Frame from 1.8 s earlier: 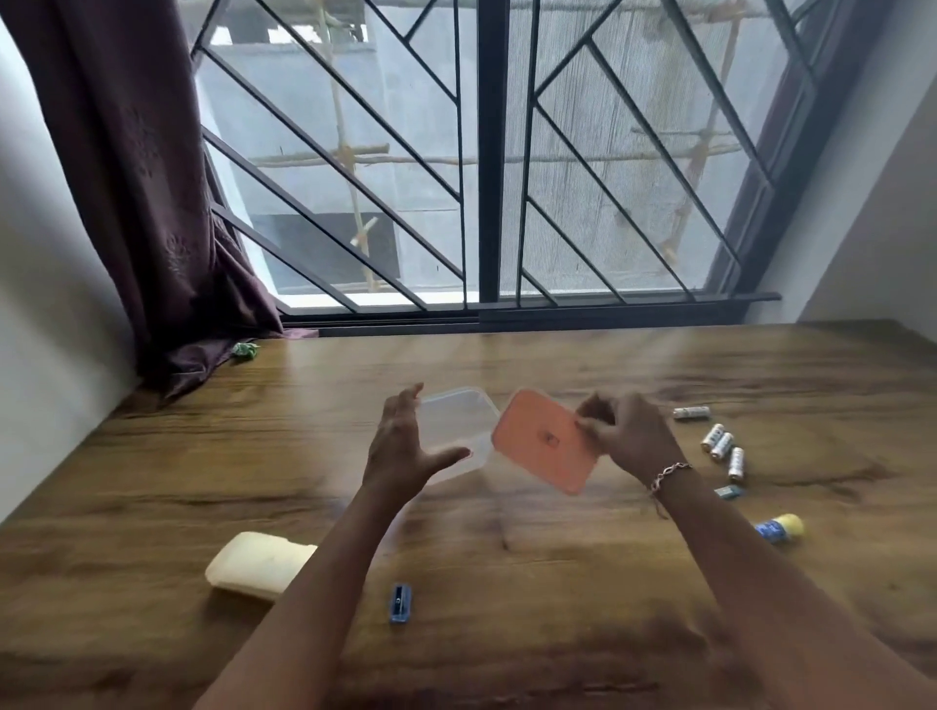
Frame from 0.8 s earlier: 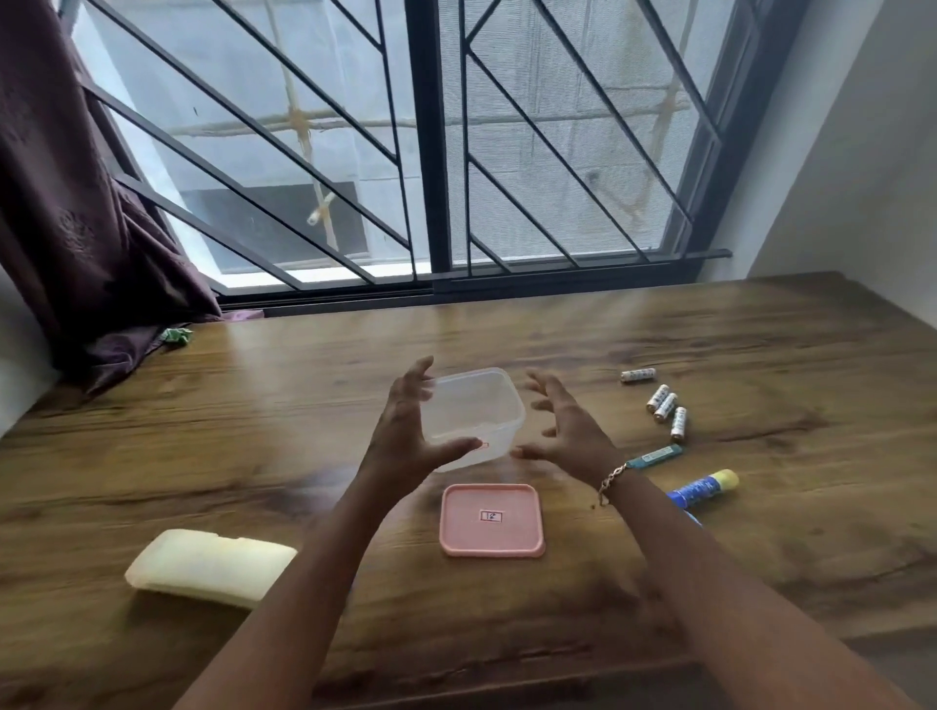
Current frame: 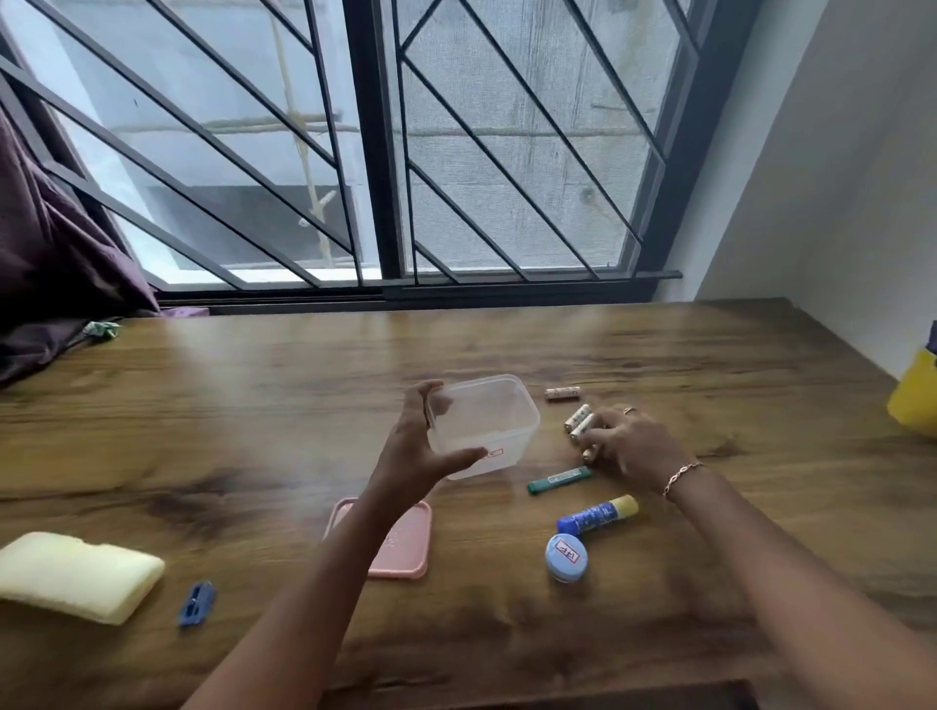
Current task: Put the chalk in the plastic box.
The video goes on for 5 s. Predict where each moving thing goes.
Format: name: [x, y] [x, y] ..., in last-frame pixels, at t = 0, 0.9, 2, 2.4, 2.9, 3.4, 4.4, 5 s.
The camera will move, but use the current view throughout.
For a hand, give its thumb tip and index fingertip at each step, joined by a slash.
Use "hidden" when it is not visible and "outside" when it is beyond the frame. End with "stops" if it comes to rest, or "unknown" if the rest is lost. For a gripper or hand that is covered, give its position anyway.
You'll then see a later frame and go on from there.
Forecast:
clear plastic box: [485, 425] [510, 417] [511, 415] [506, 423] [502, 420] [489, 421] [317, 430] [276, 471]
pink box lid: [384, 537] [384, 537] [384, 537] [384, 537] [384, 537] [384, 537] [373, 536] [389, 473]
pair of small white chalk-like cylinders: [581, 422] [581, 422] [589, 409] [504, 396] [492, 433] [478, 434] hidden hidden
left hand: [491, 459]/[448, 388] [513, 450]/[478, 383] [508, 447]/[477, 381] [521, 446]/[489, 380] [500, 450]/[468, 389] [489, 452]/[458, 390] [325, 461]/[274, 406] [270, 507]/[240, 436]
right hand: [608, 440]/[577, 434] [575, 376]/[558, 372] [588, 408]/[591, 410] [501, 399]/[498, 391] [531, 358]/[522, 353] [561, 395]/[559, 388] [366, 567]/[353, 499] [349, 510]/[386, 432]

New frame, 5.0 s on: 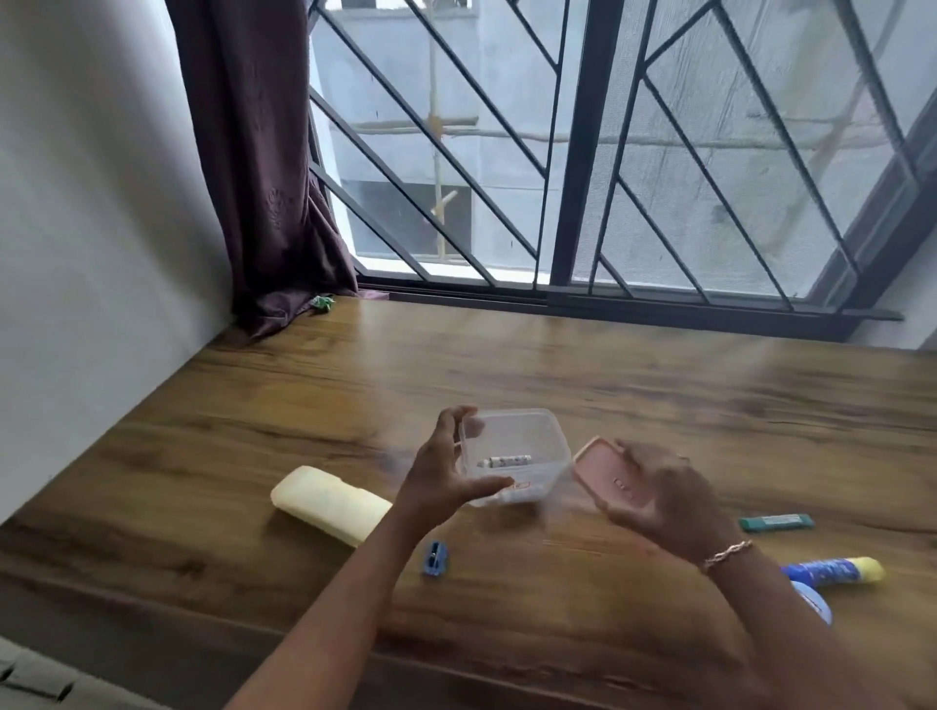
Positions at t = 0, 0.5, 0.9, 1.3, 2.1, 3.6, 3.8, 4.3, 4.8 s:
clear plastic box: [514, 455] [529, 490] [541, 516] [540, 519] [538, 521] [207, 480] [197, 481] stops
pink box lid: [615, 479] [585, 474] [537, 478] [535, 480] [535, 481] [184, 455] stops
pale yellow pencil case: [335, 505] [335, 505] [335, 505] [335, 505] [335, 505] [276, 522] [271, 534] stops
left hand: [515, 487]/[477, 418] [526, 520]/[505, 446] [530, 535]/[508, 433] [515, 488]/[513, 441] [520, 533]/[511, 446] [175, 488]/[79, 454] [215, 503]/[159, 448] [376, 503]/[356, 444] [646, 540]/[610, 475]
right hand: [589, 506]/[605, 437] [565, 519]/[567, 426] [524, 513]/[513, 433] [520, 508]/[498, 432] [526, 517]/[494, 423] [279, 565]/[276, 490] [266, 578]/[265, 494] [359, 539]/[406, 465] [664, 552]/[672, 466]

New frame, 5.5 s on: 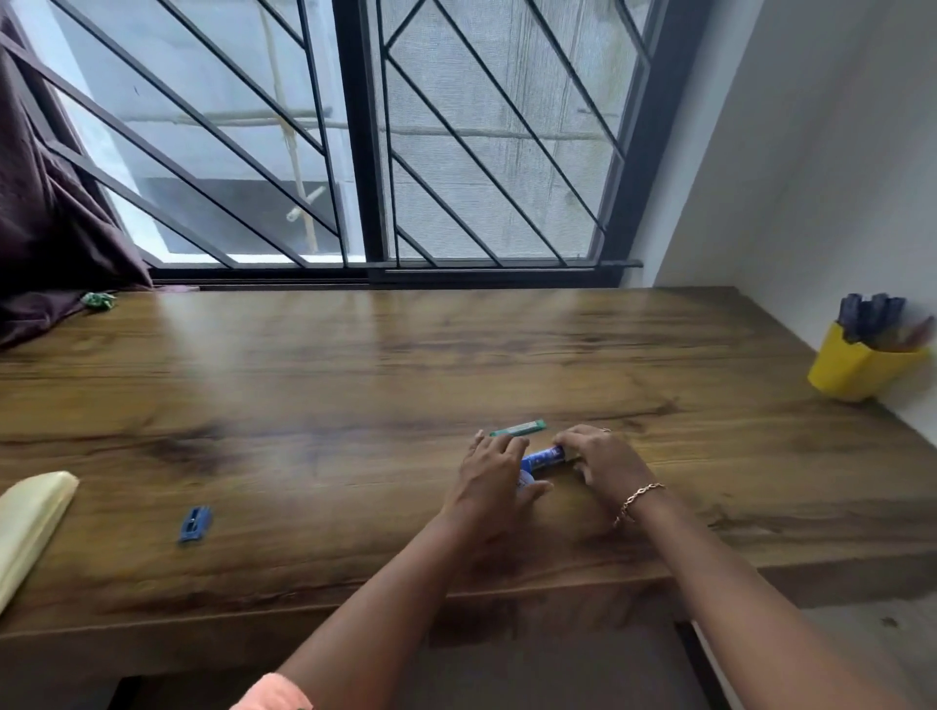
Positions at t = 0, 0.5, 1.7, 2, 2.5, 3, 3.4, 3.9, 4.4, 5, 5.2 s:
blue glue stick with yellow cap: [548, 458] [531, 435] [112, 511] [103, 527] stops
small round blue jar: [526, 479] [526, 479] [526, 479] [526, 479] [452, 482] [378, 486] [193, 471] [185, 482] [177, 484] [166, 487] [166, 487]
slim green pencil lead case: [518, 429] [518, 429] [518, 429] [518, 429] [515, 440] [433, 439] [282, 494] [256, 513] stops
left hand: [551, 475]/[528, 429] [514, 441]/[510, 423] [120, 534]/[85, 535] [378, 500]/[369, 483] [524, 495]/[525, 474] [362, 491]/[376, 450] [190, 483]/[200, 446] [179, 491]/[200, 458] [169, 460]/[174, 431] [100, 557]/[120, 529] [58, 603]/[81, 603]
right hand: [580, 463]/[553, 442] [555, 437]/[535, 422] [402, 439]/[385, 418] [495, 417]/[481, 408] [525, 434]/[519, 430] [436, 444]/[430, 434] [289, 506]/[287, 494] [255, 520]/[256, 499] [198, 480]/[218, 481] [151, 551]/[166, 545] [150, 597]/[142, 610]

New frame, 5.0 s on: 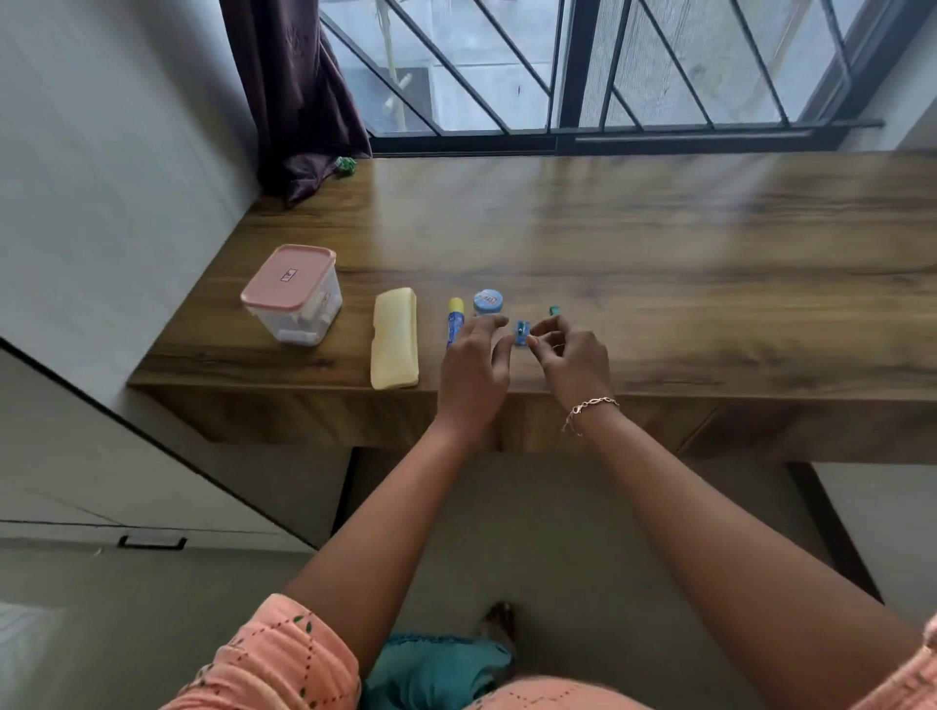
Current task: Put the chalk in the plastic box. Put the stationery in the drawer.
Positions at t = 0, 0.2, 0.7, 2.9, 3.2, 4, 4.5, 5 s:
wooden desk drawer: [432, 419] [432, 419] [432, 419] [455, 534] [449, 512] stops
left hand: [506, 333]/[503, 319] [468, 367]/[480, 369] [384, 443]/[418, 446] [381, 654]/[400, 662] [427, 671]/[429, 704] [385, 502]/[369, 448] [243, 335]/[231, 318] [253, 281]/[255, 281]
right hand: [529, 336]/[531, 335] [528, 370]/[529, 376] [519, 459]/[502, 455] [531, 670]/[515, 681] [442, 705]/outside [425, 514]/[428, 456] [341, 353]/[354, 322] [313, 292]/[326, 283]

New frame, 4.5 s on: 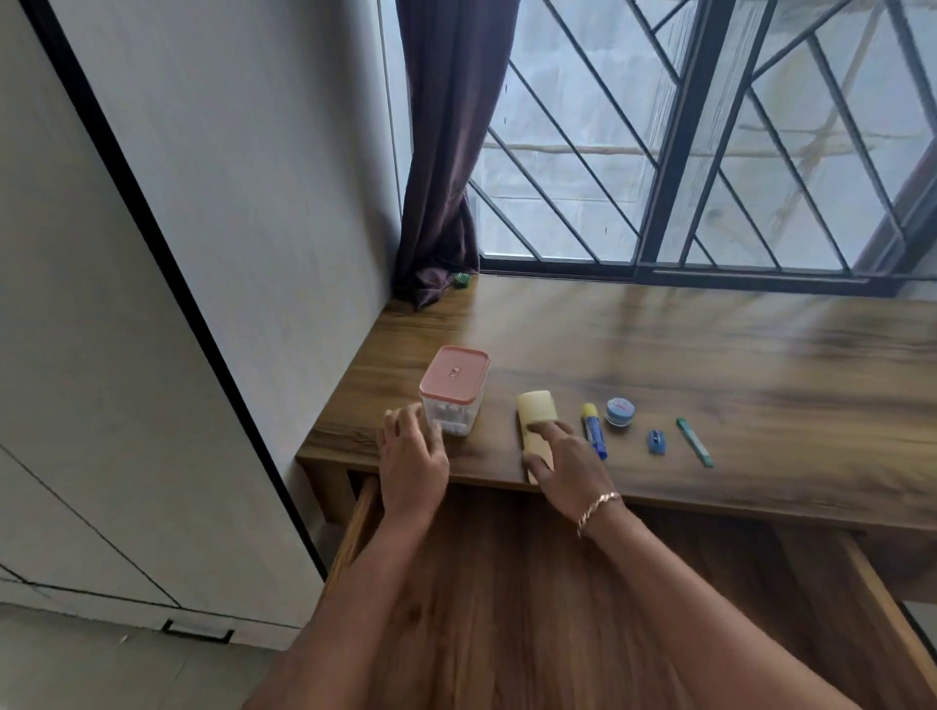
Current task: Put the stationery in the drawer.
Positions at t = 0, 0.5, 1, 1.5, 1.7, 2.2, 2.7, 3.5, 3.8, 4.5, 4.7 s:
clear plastic box: [455, 398] [453, 396] [441, 429] [412, 604] [405, 644] [395, 648] [393, 648] [401, 639] stops
pink box lid: [455, 373] [455, 374] [442, 404] [410, 581] [404, 627] [394, 636] [392, 637] [400, 632] stops
pale yellow pencil case: [537, 430] [537, 430] [537, 430] [537, 430] [537, 430] [537, 430] [537, 430] [537, 430] [537, 430] [543, 445] [552, 465]
left hand: [432, 422]/[417, 406] [424, 375]/[428, 374] [409, 414]/[410, 411] [360, 605]/[367, 596] [360, 640]/[363, 622] [359, 605]/[360, 593] [353, 624]/[351, 625] [505, 500]/[499, 449] [510, 442]/[534, 394] [522, 420]/[553, 401] [524, 466]/[554, 424]
right hand: [522, 446]/[525, 419] [473, 388]/[485, 381] [462, 432]/[474, 414] [443, 628]/[450, 598] [433, 673]/[442, 632] [415, 680]/[430, 630] [415, 683]/[429, 642] [549, 515]/[558, 505] [556, 450]/[577, 434] [534, 454]/[560, 429] [552, 488]/[559, 438]

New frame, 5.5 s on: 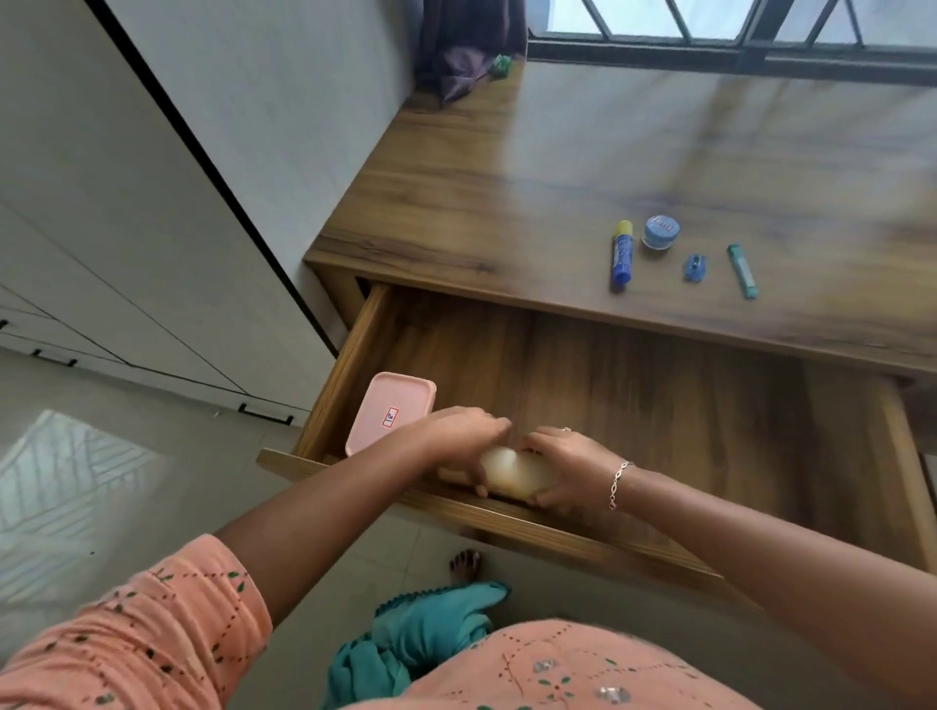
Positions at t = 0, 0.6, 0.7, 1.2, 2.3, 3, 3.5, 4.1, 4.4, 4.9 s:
blue glue stick with yellow cap: [622, 253] [622, 253] [622, 253] [622, 253] [616, 250] [617, 419] [601, 506] [596, 510] stops
small round blue jar: [660, 233] [660, 233] [660, 233] [660, 233] [652, 235] [673, 400] [637, 509] [627, 520] stops
left hand: [481, 490]/[497, 441] [482, 485]/[499, 447] [498, 474]/[506, 436] [602, 332]/[598, 306] [636, 233]/[610, 204] [627, 427]/[644, 398] [615, 499]/[637, 477] [609, 509]/[628, 492] [613, 523]/[622, 485] [697, 404]/[681, 330]
right hand: [525, 494]/[514, 443] [528, 494]/[517, 449] [530, 487]/[526, 441] [625, 411]/[632, 363] [660, 240]/[646, 218] [655, 425]/[652, 389] [625, 524]/[621, 483] [634, 510]/[611, 493] [642, 506]/[625, 491] [711, 431]/[708, 409]

